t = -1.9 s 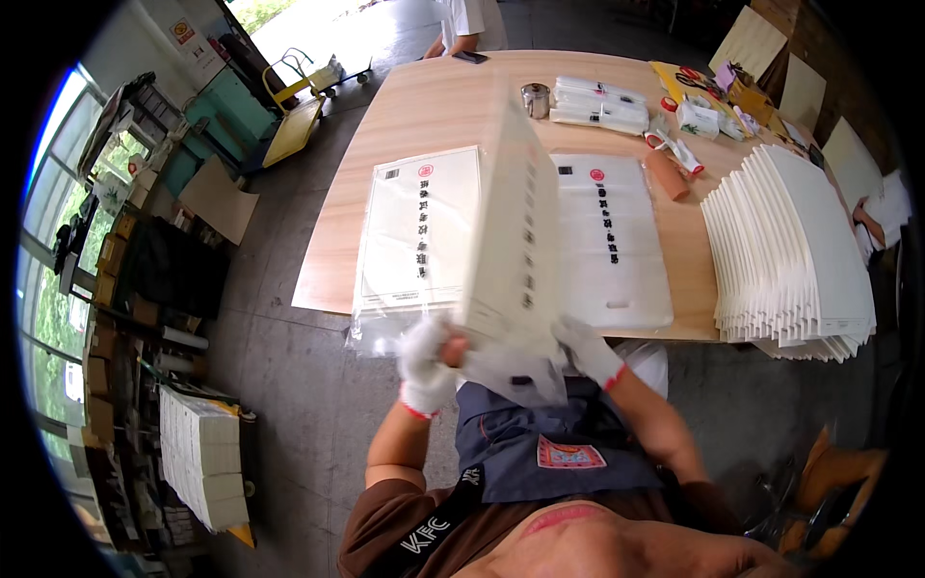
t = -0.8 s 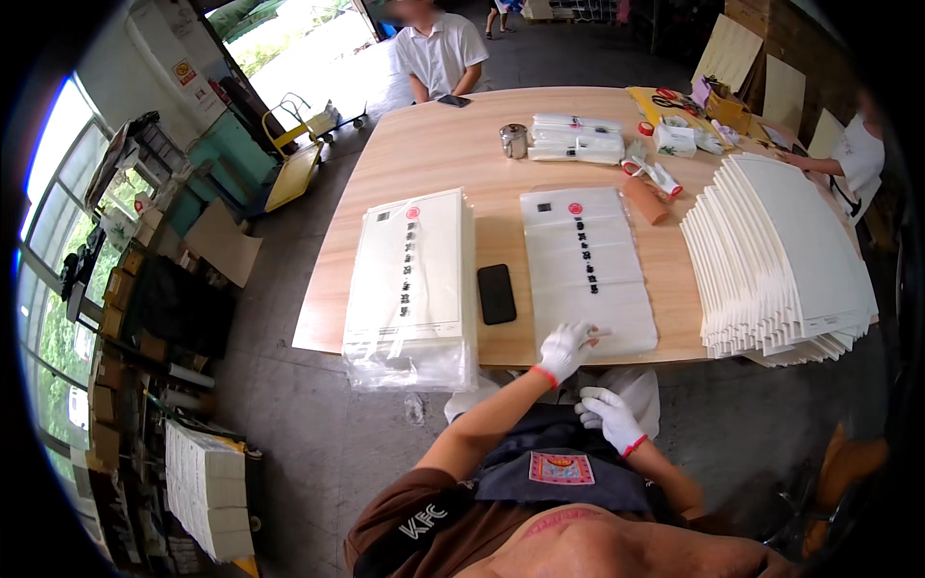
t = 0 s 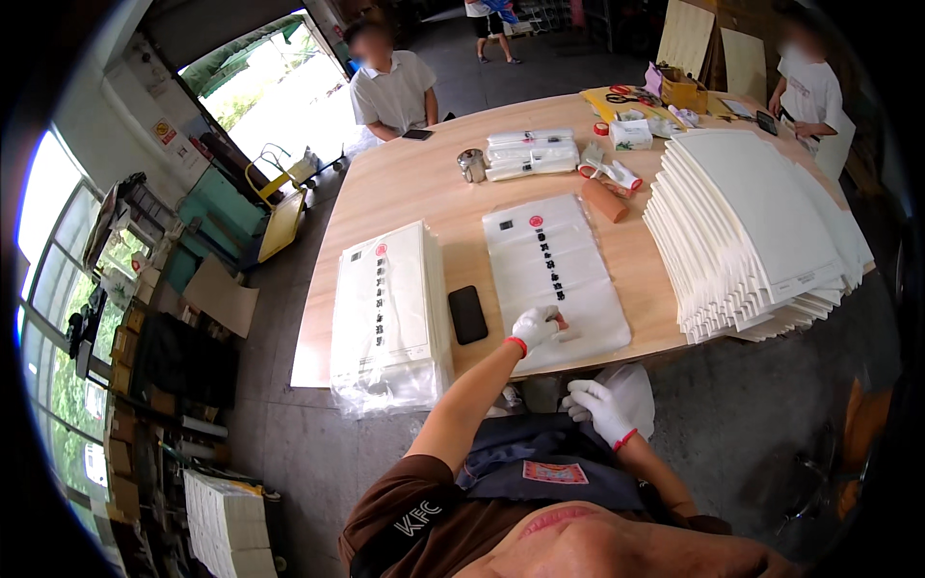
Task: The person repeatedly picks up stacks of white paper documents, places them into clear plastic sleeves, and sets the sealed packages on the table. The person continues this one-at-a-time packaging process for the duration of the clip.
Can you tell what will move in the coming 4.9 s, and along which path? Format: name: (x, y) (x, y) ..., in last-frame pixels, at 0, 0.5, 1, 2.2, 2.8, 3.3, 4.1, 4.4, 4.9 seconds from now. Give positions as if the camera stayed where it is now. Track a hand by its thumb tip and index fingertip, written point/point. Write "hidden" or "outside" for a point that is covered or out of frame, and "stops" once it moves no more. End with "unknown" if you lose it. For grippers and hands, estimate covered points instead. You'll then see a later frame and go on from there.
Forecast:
clear printed plastic sleeve: (554, 279) (546, 272) (531, 282) (573, 261) (598, 285) (554, 331) (522, 297) (553, 301) (548, 306)
stack of white paper documents: hidden hidden hidden (768, 211) (761, 200) (681, 298) (589, 345) (578, 344) (560, 320)
left hand: (562, 323)/(560, 324) (551, 285)/(550, 286) (593, 324)/(596, 325) (594, 353)/(604, 343) (674, 289)/(687, 276) (613, 274)/(620, 278) (568, 344)/(587, 301) (581, 410)/(583, 411) (578, 380)/(585, 376)
right hand: (577, 393)/(571, 388) (579, 307)/(584, 306) (604, 321)/(601, 327) (603, 365)/(607, 351) (785, 296)/(783, 275) (750, 340)/(764, 304) (614, 372)/(632, 359) (599, 338)/(595, 329) (580, 399)/(587, 376)

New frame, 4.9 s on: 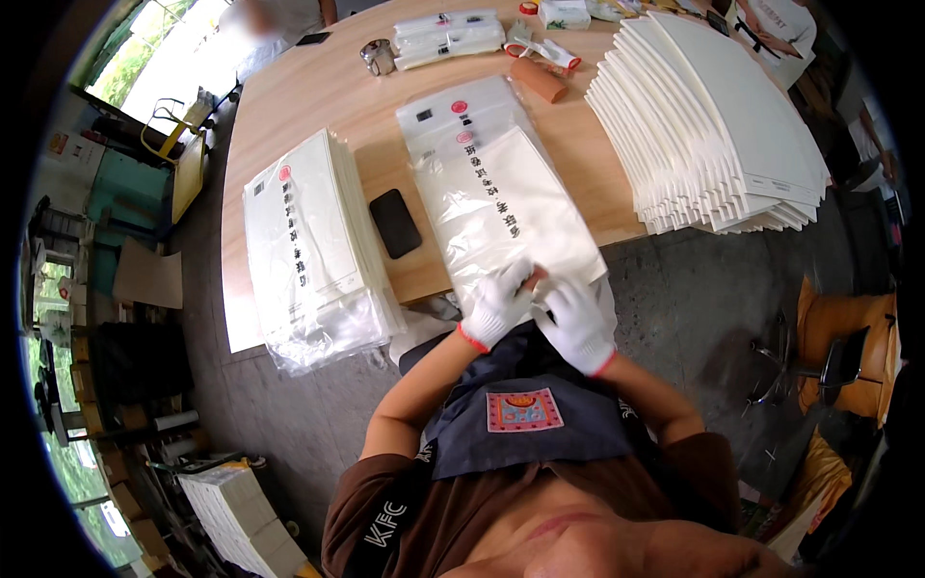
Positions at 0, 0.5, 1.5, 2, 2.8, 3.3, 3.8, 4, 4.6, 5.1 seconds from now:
clear printed plastic sleeve: (499, 210) (502, 272) (437, 240) (295, 241) stops
stack of white paper documents: (509, 220) (501, 273) (437, 228) (295, 234) stops
clear printed plastic sleeve: (462, 116) (462, 116) (462, 116) (462, 116) (496, 172) (500, 174) (490, 179) (508, 196) (540, 200) (589, 247)
stack of white paper documents: hidden hidden hidden hidden hidden hidden (765, 139) (765, 139) (772, 128) (744, 174)
left hand: (537, 286)/(545, 280) (455, 381)/(449, 380) (407, 319)/(409, 323) (284, 351)/(294, 345) (508, 219)/(508, 219) (509, 213)/(511, 217) (495, 181)/(506, 166) (573, 252)/(597, 246) (569, 202)/(583, 189) (645, 142)/(644, 157)
right hand: (541, 304)/(546, 279) (583, 358)/(597, 356) (501, 295)/(492, 295) (368, 291)/(388, 285) (525, 250)/(523, 257) (532, 230)/(534, 238) (541, 204)/(537, 222) (531, 216)/(532, 219) (733, 188)/(743, 177) (707, 248)/(731, 209)

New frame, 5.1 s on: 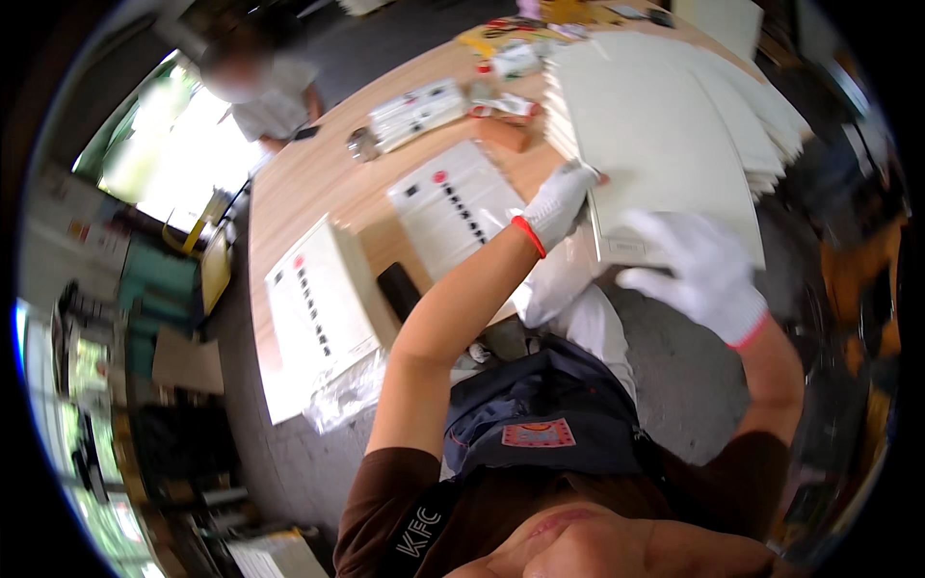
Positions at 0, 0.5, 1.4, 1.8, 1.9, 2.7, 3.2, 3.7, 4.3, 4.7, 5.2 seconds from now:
clear printed plastic sleeve: (556, 275) (485, 268) (460, 243) (443, 288) (452, 292) (471, 275) (391, 287) (304, 318) (315, 312) stops
stack of white paper documents: (658, 159) (602, 162) (495, 256) (467, 302) (476, 311) (476, 269) (395, 277) (304, 310) (314, 307) stops
clear printed plastic sleeve: (455, 214) (455, 214) (455, 214) (455, 214) (455, 214) (455, 214) (455, 214) (455, 214) (465, 231) (476, 228) (469, 237)
left hand: (586, 165)/(592, 178) (585, 288)/(578, 229) (554, 288)/(574, 267) (513, 350)/(523, 340) (498, 368)/(504, 360) (469, 420)/(464, 419) (398, 370)/(397, 368) (307, 406)/(315, 399) (511, 281)/(505, 274) (507, 273)/(507, 272) (431, 208)/(429, 206)
right hand: (651, 242)/(665, 197) (597, 246)/(605, 221) (536, 282)/(529, 280) (540, 327)/(545, 303) (554, 314)/(563, 300) (590, 380)/(599, 384) (485, 338)/(479, 346) (378, 345)/(392, 349) (510, 354)/(513, 360) (513, 309)/(513, 315) (527, 267)/(539, 276)

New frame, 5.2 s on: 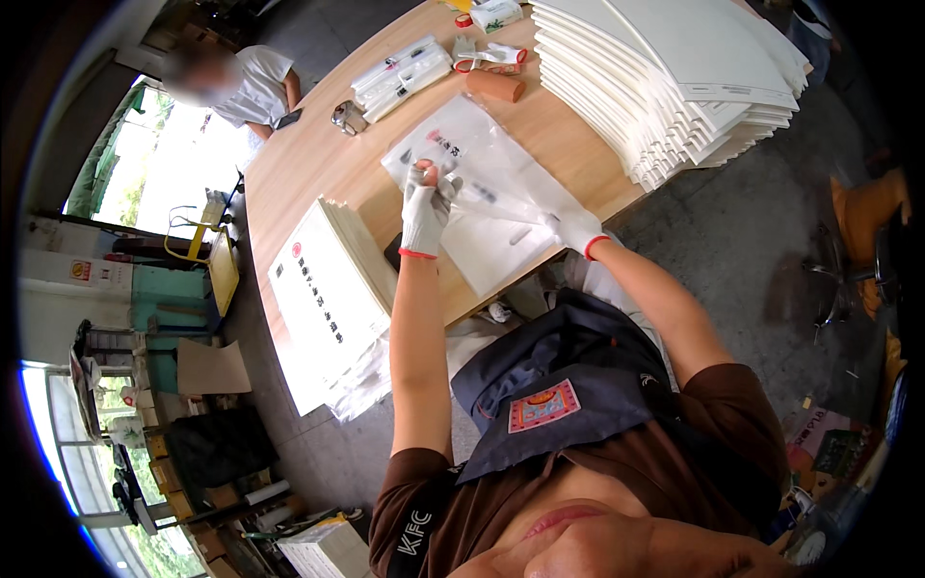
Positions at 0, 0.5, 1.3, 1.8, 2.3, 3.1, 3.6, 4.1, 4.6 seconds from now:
clear printed plastic sleeve: (477, 195) (525, 212) (574, 215) (537, 217) (480, 226) (499, 214) (498, 253) (514, 288) (506, 252)
stack of white paper documents: (687, 46) (687, 46) (686, 96) (644, 128) (563, 251) (510, 219) (503, 263) (515, 284) (505, 245)
left hand: (432, 169)/(429, 167) (611, 272)/(625, 258) (600, 101)/(616, 109) (619, 266)/(602, 189) (538, 244)/(545, 209) (606, 285)/(636, 265) (543, 333)/(543, 326) (510, 403)/(500, 406) (484, 345)/(484, 347)
right hand: (542, 219)/(555, 228) (532, 235)/(534, 234) (655, 204)/(660, 172) (619, 212)/(625, 188) (621, 271)/(630, 257) (561, 223)/(532, 212) (593, 279)/(598, 261) (609, 352)/(623, 347) (601, 270)/(600, 269)

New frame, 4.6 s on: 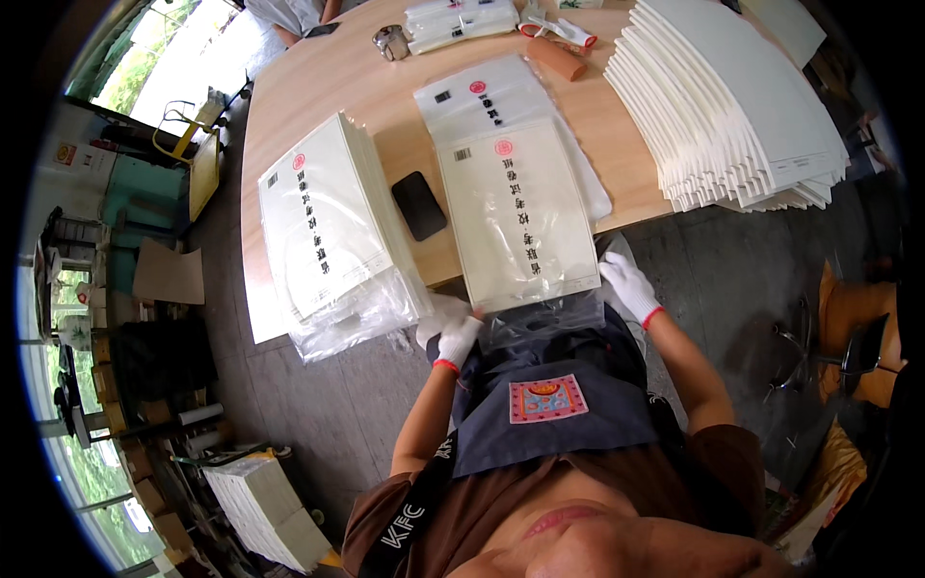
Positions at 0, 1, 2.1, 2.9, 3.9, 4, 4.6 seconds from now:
clear printed plastic sleeve: (520, 224) (315, 223) stops
stack of white paper documents: (520, 217) (314, 217) stops
clear printed plastic sleeve: (491, 98) (491, 98) (534, 134) (604, 174) (543, 208) (542, 212) (505, 204)
stack of white paper documents: hidden hidden (750, 86) (758, 85) (716, 134) (716, 133) (595, 240)
left hand: (471, 312)/(468, 314) (452, 304)/(450, 308) (545, 168)/(553, 150) (598, 189)/(608, 181) (657, 242)/(666, 172) (654, 234)/(665, 167) (598, 276)/(627, 242)
right hand: (605, 269)/(603, 268) (482, 319)/(495, 322) (577, 210)/(572, 219) (765, 192)/(783, 164) (668, 207)/(676, 184) (671, 205)/(678, 188) (623, 259)/(634, 240)

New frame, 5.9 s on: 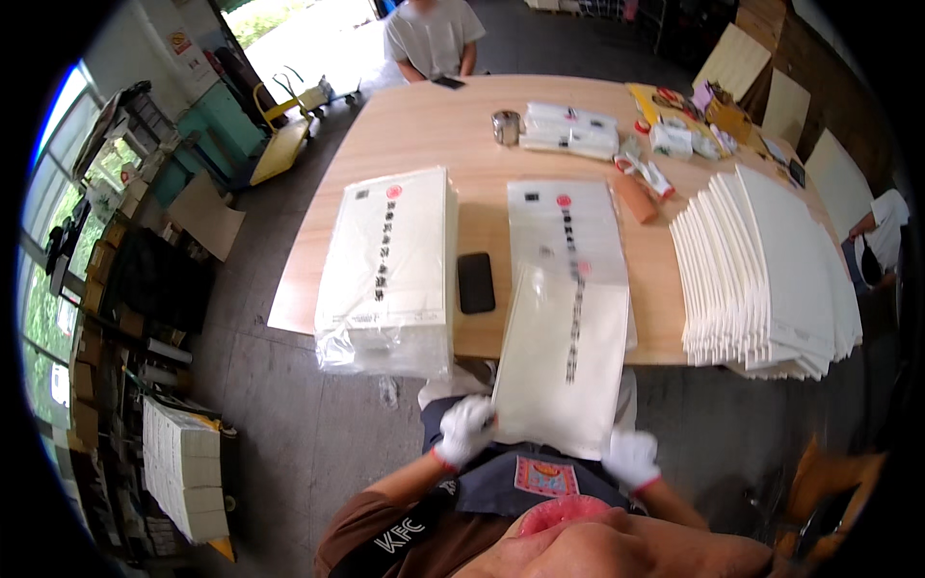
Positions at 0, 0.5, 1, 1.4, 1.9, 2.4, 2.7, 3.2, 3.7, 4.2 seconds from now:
clear printed plastic sleeve: (564, 340) (571, 314) (523, 284) (383, 256) stops
stack of white paper documents: (561, 361) (570, 304) (524, 270) (384, 245) stops
clear printed plastic sleeve: (564, 228) (564, 228) (564, 228) (564, 228) (564, 228) (573, 267) (570, 268) (589, 272) (596, 304) (592, 287)
left hand: (497, 415)/(491, 413) (494, 427)/(495, 421) (491, 357)/(490, 354) (308, 314)/(318, 322) (528, 362)/(523, 356) (573, 330)/(570, 327) (569, 305)/(572, 305) (580, 255)/(583, 247) (632, 420)/(655, 414) (655, 317)/(662, 311)
right hand: (606, 442)/(616, 445) (601, 456)/(608, 460) (544, 366)/(529, 360) (429, 301)/(437, 314) (537, 398)/(533, 393) (570, 406)/(565, 402) (581, 352)/(574, 349) (617, 340)/(611, 364) (573, 310)/(580, 287) (764, 331)/(778, 318)

